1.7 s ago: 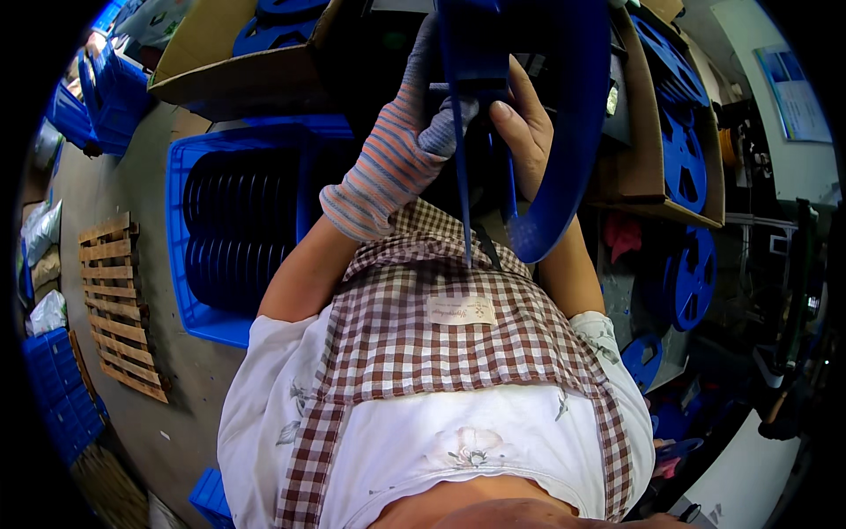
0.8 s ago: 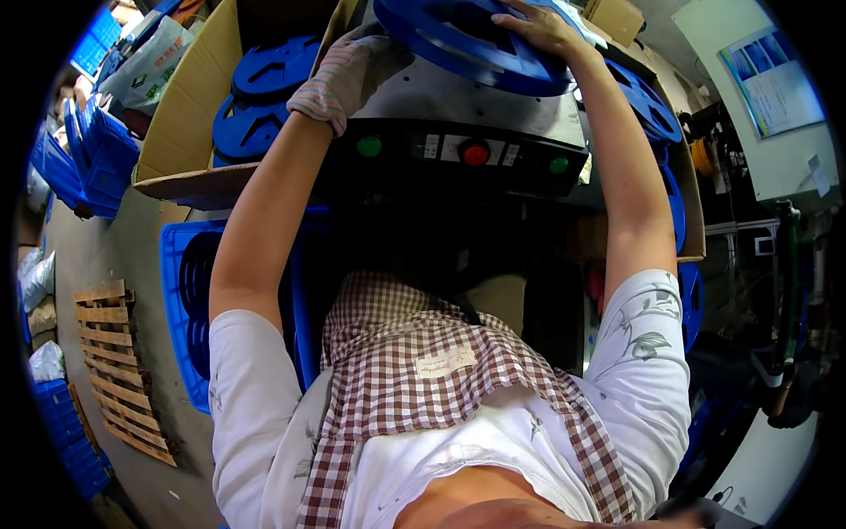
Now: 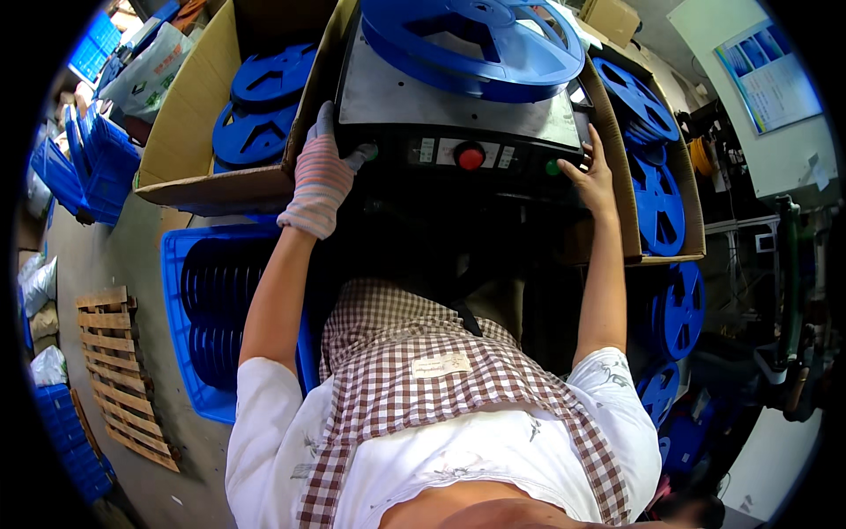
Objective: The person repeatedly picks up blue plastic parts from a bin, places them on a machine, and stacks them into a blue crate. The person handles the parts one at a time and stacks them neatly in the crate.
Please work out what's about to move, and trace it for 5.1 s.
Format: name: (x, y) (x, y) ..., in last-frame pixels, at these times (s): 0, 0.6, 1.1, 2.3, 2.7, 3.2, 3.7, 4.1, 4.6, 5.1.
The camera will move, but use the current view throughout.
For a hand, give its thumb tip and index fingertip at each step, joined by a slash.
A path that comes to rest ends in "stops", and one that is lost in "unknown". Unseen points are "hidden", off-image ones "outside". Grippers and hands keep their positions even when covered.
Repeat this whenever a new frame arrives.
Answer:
blue plastic reel: (471, 37) (471, 37) (484, 35) (374, 97) (291, 271) (317, 272) hidden hidden hidden hidden
blue crate filled with reels: (235, 315) (235, 315) (235, 315) (235, 315) (235, 315) (235, 315) (235, 315) (235, 315) (238, 347) (187, 371)
left hand: (364, 145)/(330, 101) (328, 284)/(327, 268) (311, 354)/(305, 342) (310, 315)/(311, 298) (301, 323)/(302, 307) (300, 323)/(299, 309) (317, 331)/(308, 323) (318, 310)/(316, 308) (303, 368)/(286, 363) (295, 433)/(296, 441)
right hand: (558, 158)/(591, 125) (567, 138)/(575, 114) (458, 76)/(444, 42) (353, 83)/(338, 70) (238, 272)/(232, 284) (299, 284)/(291, 287) (317, 280)/(297, 267) (315, 271)/(314, 260) (283, 230)/(276, 211) (228, 241)/(226, 229)

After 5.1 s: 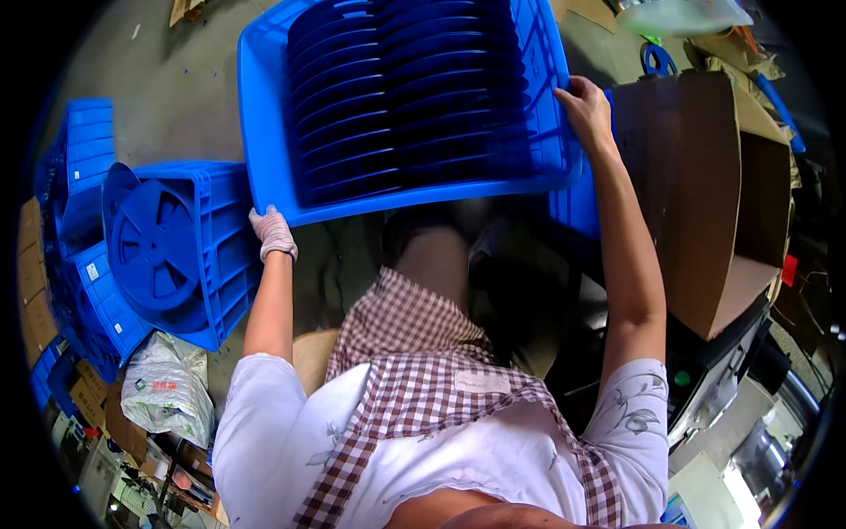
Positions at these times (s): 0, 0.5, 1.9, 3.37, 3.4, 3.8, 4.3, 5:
blue crate filled with reels: (407, 103) outside outside hidden hidden hidden hidden hidden
left hand: (271, 204)/(259, 204) (267, 96)/(249, 96) outside unknown
right hand: (556, 88)/(567, 80) outside outside unknown

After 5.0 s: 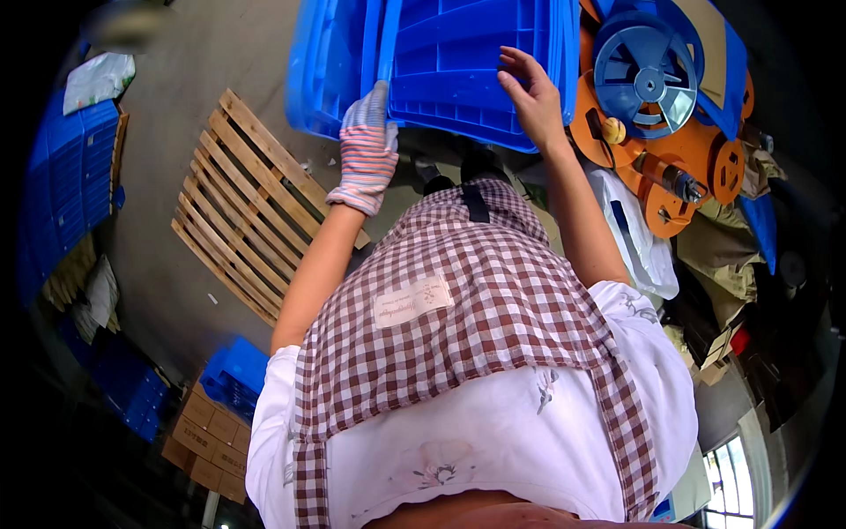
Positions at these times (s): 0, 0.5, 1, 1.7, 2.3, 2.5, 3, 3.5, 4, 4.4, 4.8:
empty blue crate with hinged lids: (423, 60) (423, 46) outside outside outside outside outside outside outside outside outside
second blue crate with hinged lids: hidden hidden (500, 18) outside outside (412, 4) outside outside outside (373, 10) (375, 18)
left hand: (397, 122)/(387, 82) (476, 113)/(495, 87) (488, 31)/(507, 14) (517, 45)/(535, 34) (485, 32)/(500, 21) (466, 25)/(482, 13) (444, 15)/(455, 11) (449, 7)/(458, 11) (440, 11)/(449, 15) outside/(451, 5) outside
right hand: (499, 74)/(504, 48) (506, 60)/(521, 51) (513, 68)/(535, 66) (540, 93)/(557, 77) (443, 30)/(450, 25) (438, 49)/(453, 24) (419, 37)/(425, 26) (418, 70)/(419, 66) (409, 83)/(414, 79) (424, 75)/(425, 77) (451, 60)/(453, 49)

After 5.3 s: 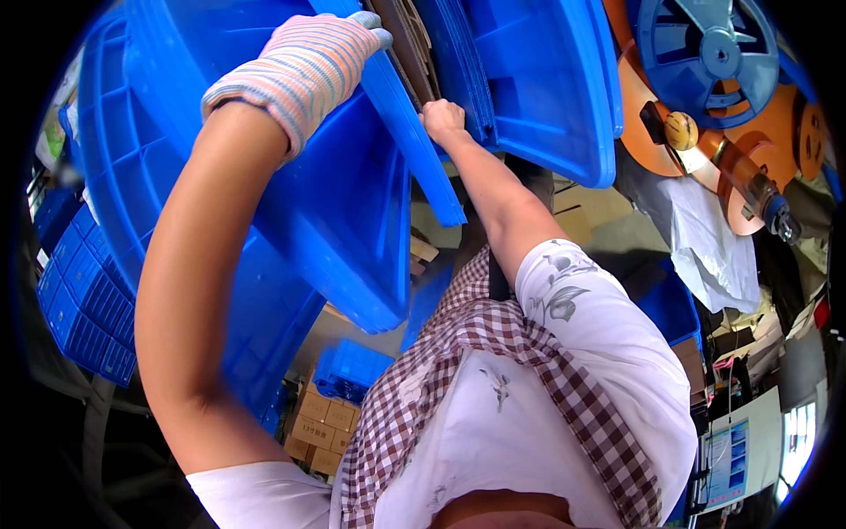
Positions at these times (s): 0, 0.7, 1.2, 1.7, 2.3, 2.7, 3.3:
empty blue crate with hinged lids: (145, 172) (151, 173) (224, 153) (231, 430) (450, 498) stops
second blue crate with hinged lids: (284, 132) (277, 114) (363, 97) (412, 458) hidden hidden hidden
brown cardboard sheet: (407, 53) (393, 21) (501, 11) hidden (398, 451) (475, 425) (481, 438)
brown cardboard sheet: hidden hidden (580, 43) hidden (368, 441) (380, 396) (483, 369)
left hand: (333, 56)/(360, 36) (333, 48)/(376, 34) (362, 24)/outside outside/(87, 370) (436, 461)/(425, 457) (508, 446)/(500, 444) (473, 447)/(471, 443)
right hand: (416, 111)/(426, 111) (407, 89)/(421, 92) (563, 10)/(563, 9) unknown

